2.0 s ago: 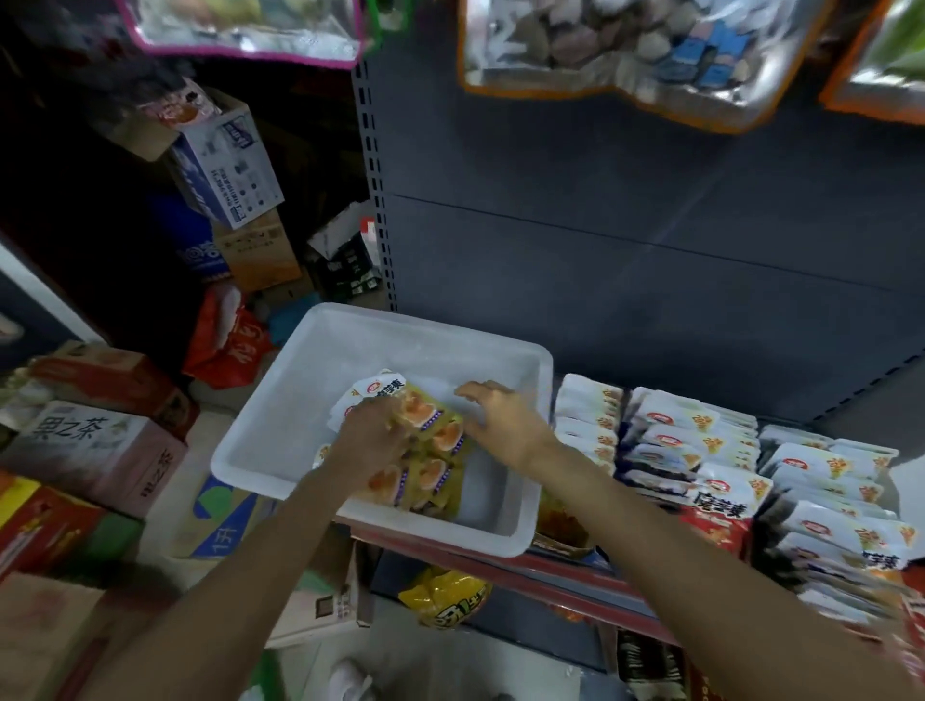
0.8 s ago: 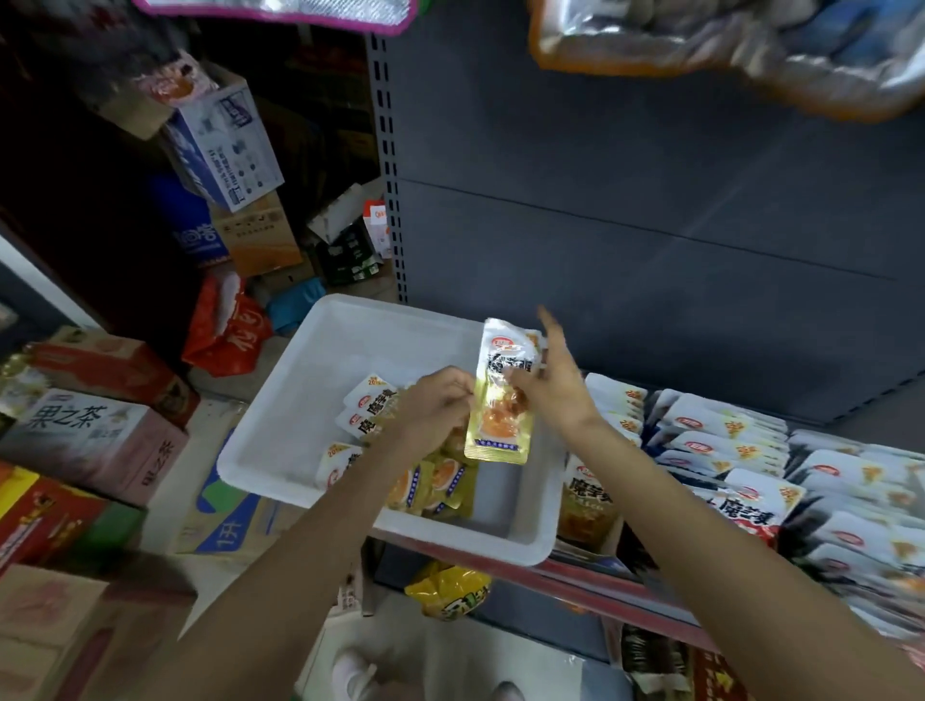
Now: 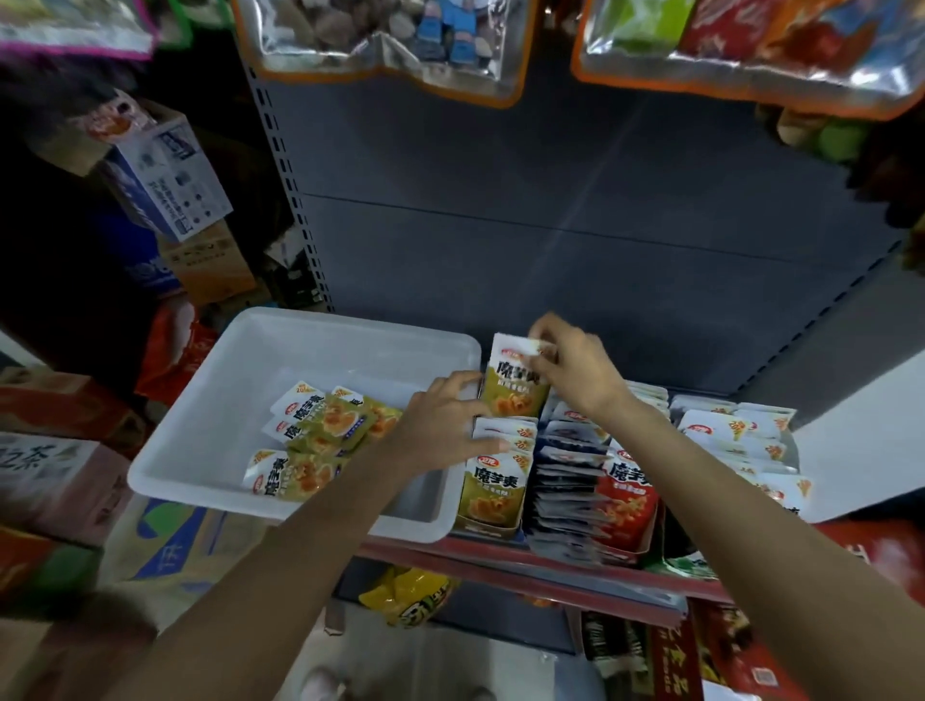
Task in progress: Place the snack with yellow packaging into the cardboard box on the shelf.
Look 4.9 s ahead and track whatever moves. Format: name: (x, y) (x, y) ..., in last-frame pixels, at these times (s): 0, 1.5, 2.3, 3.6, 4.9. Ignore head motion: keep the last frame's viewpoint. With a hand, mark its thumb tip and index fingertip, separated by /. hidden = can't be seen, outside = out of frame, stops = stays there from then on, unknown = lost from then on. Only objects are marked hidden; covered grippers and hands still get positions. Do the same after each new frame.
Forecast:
yellow and white snack packet: (327, 416) (352, 409) (528, 330) (500, 372) hidden
yellow and white snack packet: hidden hidden (315, 424) (315, 424) (362, 384)
left hand: (507, 440)/(497, 414) (316, 411)/(313, 416) (469, 390)/(468, 368) (486, 403)/(490, 378) (335, 398)/(331, 395)
right hand: (529, 355)/(532, 344) (351, 454)/(344, 452) (528, 316)/(543, 280) (524, 370)/(512, 373) (384, 402)/(387, 390)

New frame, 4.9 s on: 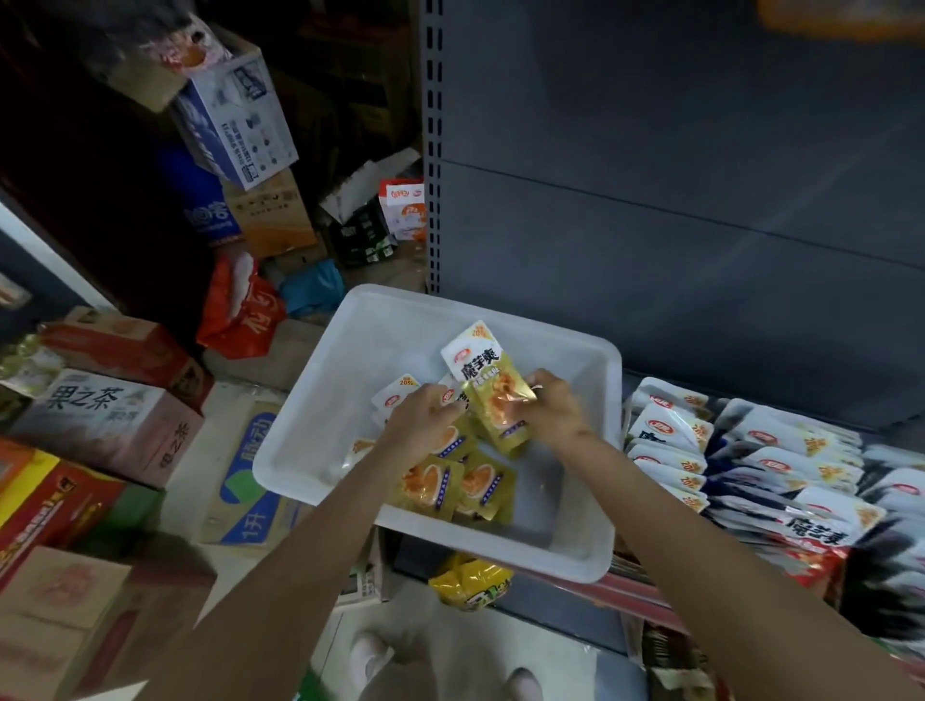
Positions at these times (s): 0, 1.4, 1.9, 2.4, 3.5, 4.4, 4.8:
yellow and white snack packet: (490, 384) (713, 376) (681, 393) (686, 395) hidden hidden hidden
yellow and white snack packet: (505, 417) (505, 417) (505, 417) (505, 417) (577, 356) (727, 351) (687, 385)
left hand: (461, 398)/(451, 391) (660, 413)/(657, 393) (656, 408)/(656, 384) (480, 412)/(500, 409) (558, 363)/(553, 333) (651, 409)/(657, 412) (655, 405)/(660, 393)
right hand: (511, 407)/(519, 395) (735, 362)/(727, 364) (707, 376)/(686, 383) (555, 409)/(539, 399) (584, 344)/(605, 296) (760, 332)/(778, 308) (712, 379)/(700, 383)

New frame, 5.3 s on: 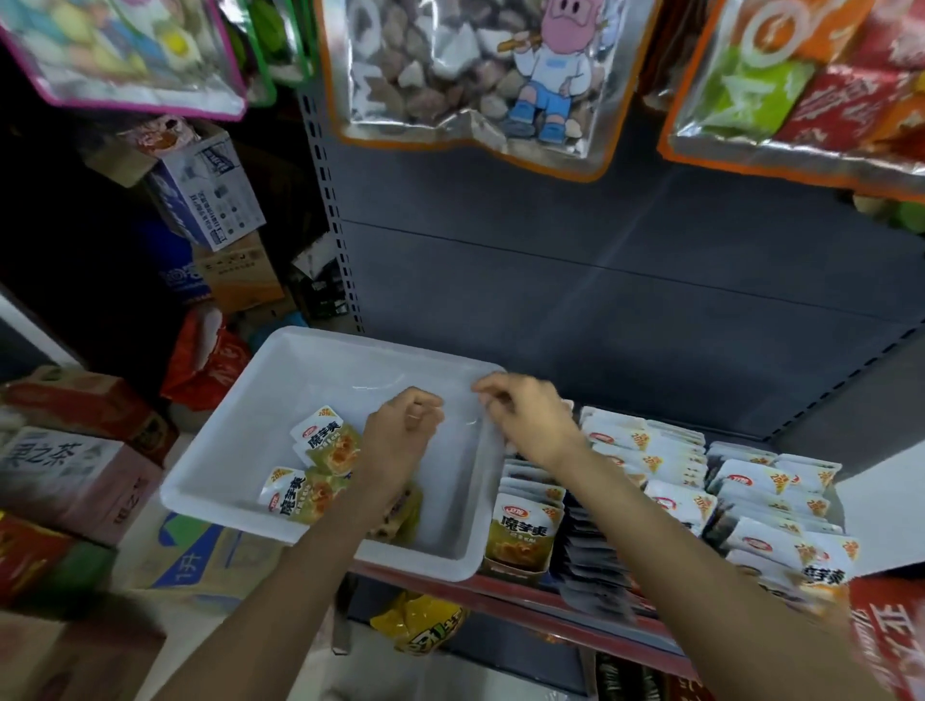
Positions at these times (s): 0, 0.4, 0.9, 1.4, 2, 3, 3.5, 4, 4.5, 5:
yellow and white snack packet: (328, 442) (328, 442) (350, 435) (435, 391) (597, 331) (535, 404) hidden hidden hidden hidden
yellow and white snack packet: hidden hidden hidden (338, 449) (338, 449) (338, 449) (338, 449) (338, 435) (425, 389) (576, 343)
left hand: (431, 409)/(440, 405) (318, 456)/(307, 443) (324, 439)/(322, 428) (408, 400)/(407, 371) (509, 421)/(523, 410) (486, 425)/(500, 403) (316, 457)/(305, 433) (336, 452)/(329, 430) (391, 388)/(394, 357) (509, 419)/(513, 399)
right hand: (492, 393)/(471, 386) (357, 461)/(377, 429) (376, 444)/(372, 435) (430, 380)/(441, 360) (599, 334)/(613, 313) (549, 385)/(530, 391) (365, 462)/(380, 431) (350, 455)/(349, 432) (420, 376)/(430, 348) (586, 354)/(596, 325)

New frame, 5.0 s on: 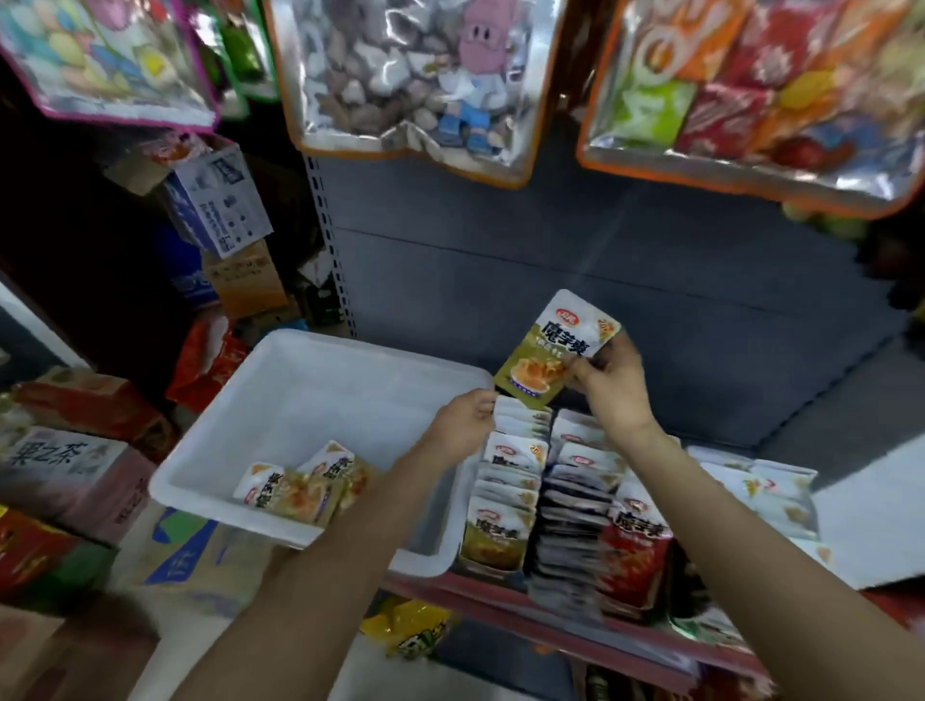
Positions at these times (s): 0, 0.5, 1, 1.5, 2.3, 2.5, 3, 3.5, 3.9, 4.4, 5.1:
yellow and white snack packet: (556, 347) (548, 370) (525, 387) hidden hidden hidden hidden hidden hidden hidden hidden
yellow and white snack packet: (341, 471) (341, 471) (341, 471) (341, 471) (370, 437) (345, 415) (454, 370) (544, 368) (534, 380) (524, 414) (525, 415)
left hand: (489, 420)/(495, 401) (498, 422)/(502, 392) (497, 408)/(505, 377) (437, 406)/(441, 389) (306, 465)/(307, 443) (329, 429)/(326, 399) (418, 398)/(408, 356) (496, 418)/(505, 386) (495, 417)/(506, 392) (495, 408)/(510, 377) (375, 436)/(384, 419)
right hand: (563, 357)/(573, 329) (565, 357)/(567, 346) (552, 363)/(528, 358) (475, 395)/(457, 391) (381, 461)/(391, 444) (350, 434)/(358, 421) (456, 371)/(487, 306) (558, 360)/(575, 326) (551, 371)/(561, 347) (555, 398)/(537, 405) (417, 432)/(410, 421)

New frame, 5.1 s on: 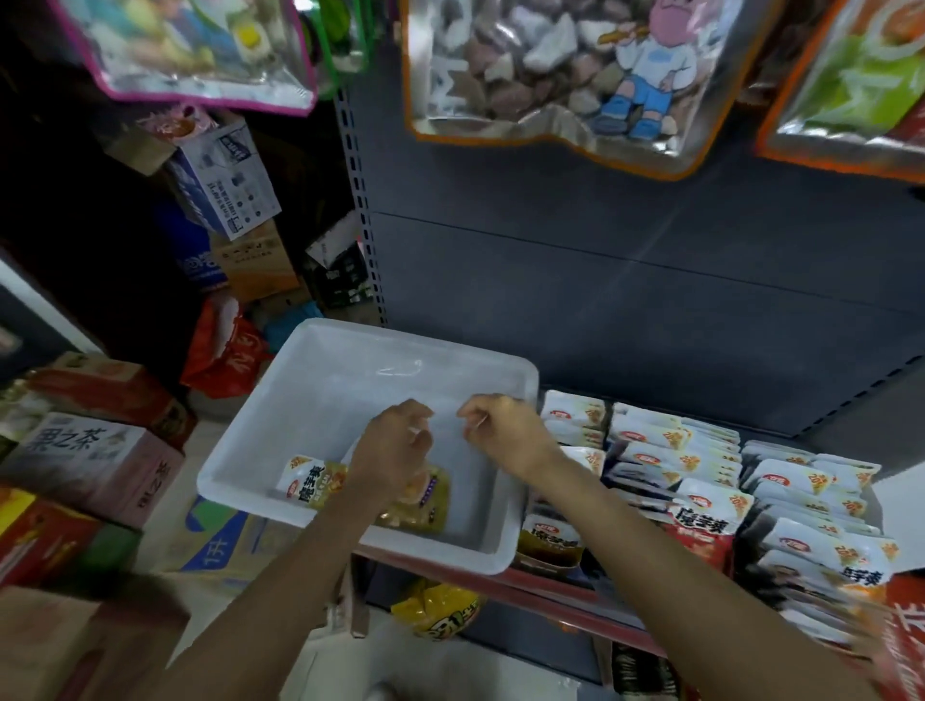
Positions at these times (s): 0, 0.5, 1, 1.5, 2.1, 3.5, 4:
yellow and white snack packet: (312, 481) (312, 481) (349, 454) (436, 391) (576, 375) (575, 404) (575, 404)
yellow and white snack packet: (383, 458) (383, 458) (383, 458) (383, 458) (383, 458) (383, 458) (409, 445)
left hand: (421, 432)/(429, 414) (320, 482)/(332, 459) (336, 441)/(340, 438) (407, 385)/(404, 373) (543, 374)/(544, 368) (401, 463)/(368, 443) (403, 464)/(367, 450)
right hand: (466, 428)/(458, 416) (384, 505)/(381, 458) (389, 473)/(395, 434) (474, 406)/(471, 398) (586, 389)/(584, 363) (426, 462)/(431, 418) (423, 469)/(430, 463)

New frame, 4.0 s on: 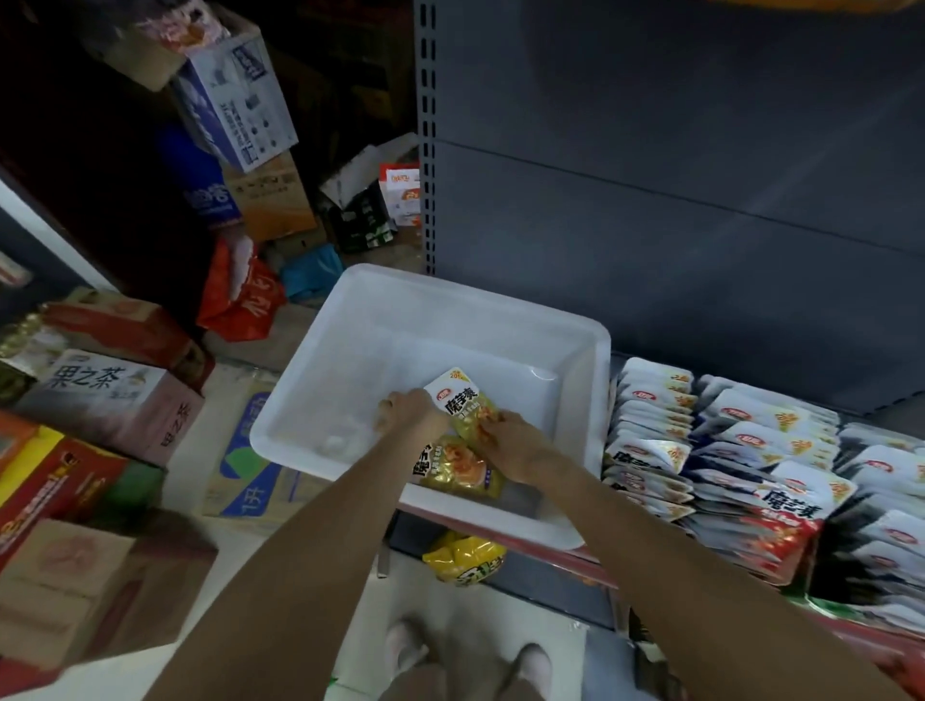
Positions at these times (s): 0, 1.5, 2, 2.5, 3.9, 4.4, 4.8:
yellow and white snack packet: (467, 406) (710, 376) (679, 382) (672, 379) hidden hidden hidden
yellow and white snack packet: (454, 467) (454, 467) (454, 467) (454, 467) (658, 337) (672, 376) (679, 398)
left hand: (458, 425)/(418, 408) (661, 363)/(658, 369) (650, 378)/(656, 374) (464, 415)/(455, 395) (601, 368)/(587, 326) (634, 376)/(633, 369) (654, 388)/(666, 368)
right hand: (481, 431)/(484, 425) (710, 371)/(715, 365) (700, 391)/(682, 385) (535, 412)/(523, 380) (663, 350)/(655, 324) (702, 363)/(693, 354) (691, 390)/(695, 394)

